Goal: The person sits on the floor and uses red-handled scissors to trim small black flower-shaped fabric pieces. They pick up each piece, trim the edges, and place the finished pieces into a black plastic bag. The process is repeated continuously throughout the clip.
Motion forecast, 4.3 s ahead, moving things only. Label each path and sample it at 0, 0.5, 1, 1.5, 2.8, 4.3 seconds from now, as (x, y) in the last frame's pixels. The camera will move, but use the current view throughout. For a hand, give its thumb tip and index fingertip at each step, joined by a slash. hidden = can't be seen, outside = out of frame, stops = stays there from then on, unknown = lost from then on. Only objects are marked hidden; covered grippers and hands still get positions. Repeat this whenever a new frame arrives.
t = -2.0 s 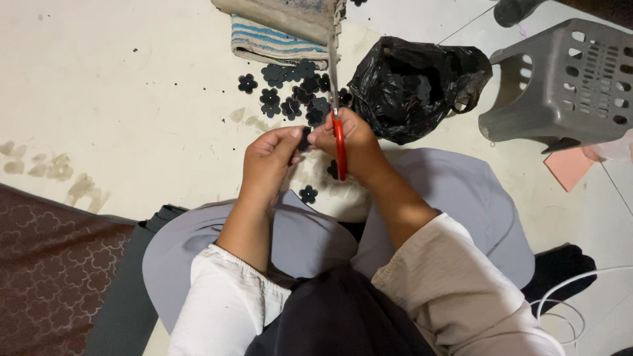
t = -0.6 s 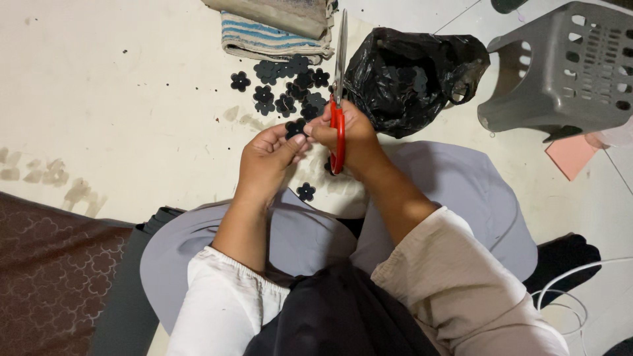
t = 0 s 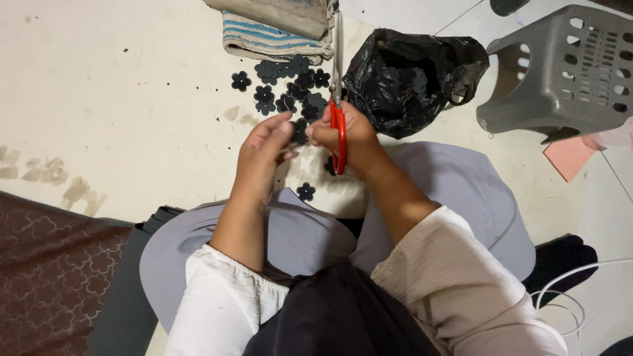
red-handled scissors: (337, 101) (343, 97) (342, 101) (331, 106) (342, 100) (438, 55)
left hand: (281, 131)/(289, 128) (296, 142)/(292, 126) (292, 138)/(291, 127) (279, 125)/(286, 127) (287, 130)/(291, 133) (306, 183)/(301, 171)
right hand: (313, 129)/(326, 118) (313, 126)/(326, 118) (308, 131)/(324, 118) (304, 137)/(320, 126) (309, 128)/(327, 115) (405, 64)/(427, 55)

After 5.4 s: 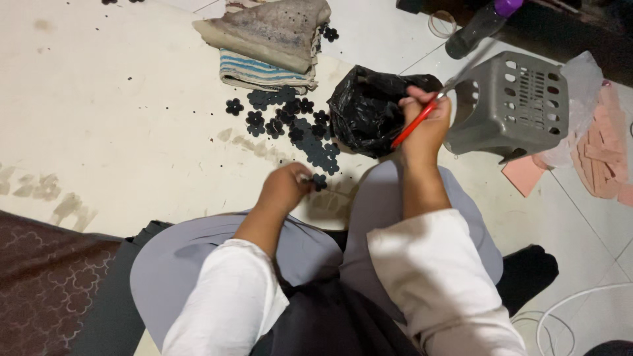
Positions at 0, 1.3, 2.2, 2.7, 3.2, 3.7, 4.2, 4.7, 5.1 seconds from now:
red-handled scissors: (435, 101) (322, 130) (313, 131) (320, 125) (326, 123) (331, 122) (327, 121) (334, 118) (318, 137)
black fabric flower: (304, 179) (289, 147) (284, 154) (286, 150) (285, 145) (289, 139) (284, 140) (292, 135) (265, 167)
left hand: (315, 184)/(309, 176) (294, 149)/(295, 145) (251, 135)/(268, 141) (275, 151)/(279, 154) (259, 141)/(273, 149) (253, 134)/(260, 151) (289, 154)/(292, 155) (253, 138)/(267, 127) (238, 133)/(301, 138)
right hand: (409, 91)/(423, 87) (296, 150)/(307, 146) (292, 155)/(304, 147) (296, 148)/(308, 139) (299, 143)/(313, 135) (301, 139)/(318, 132) (300, 140)/(313, 135) (303, 135)/(319, 129) (284, 166)/(285, 164)

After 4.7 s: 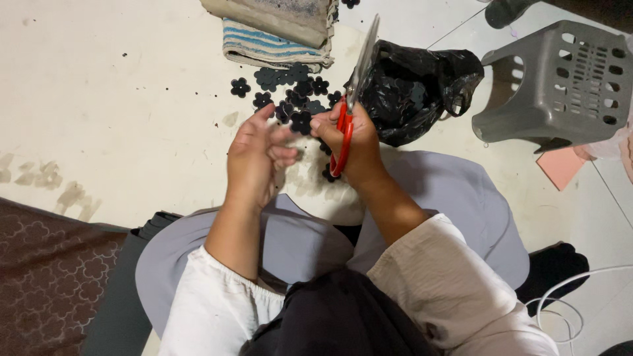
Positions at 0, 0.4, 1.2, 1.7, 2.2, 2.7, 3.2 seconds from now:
red-handled scissors: (349, 103) (331, 126) (311, 134) (345, 108) (339, 107) (331, 112) (422, 69)
black fabric flower: (302, 123) (272, 160) (285, 131) (296, 130) (292, 133) (292, 138) (389, 77)
left hand: (260, 123)/(276, 109) (243, 119)/(312, 128) (291, 135)/(293, 129) (288, 130)/(295, 129) (281, 131)/(293, 135) (280, 129)/(291, 136) (270, 137)/(273, 120)
right hand: (314, 121)/(332, 115) (293, 158)/(294, 155) (298, 151)/(305, 141) (310, 124)/(329, 118) (303, 127)/(321, 123) (300, 139)/(312, 124) (395, 75)/(411, 67)

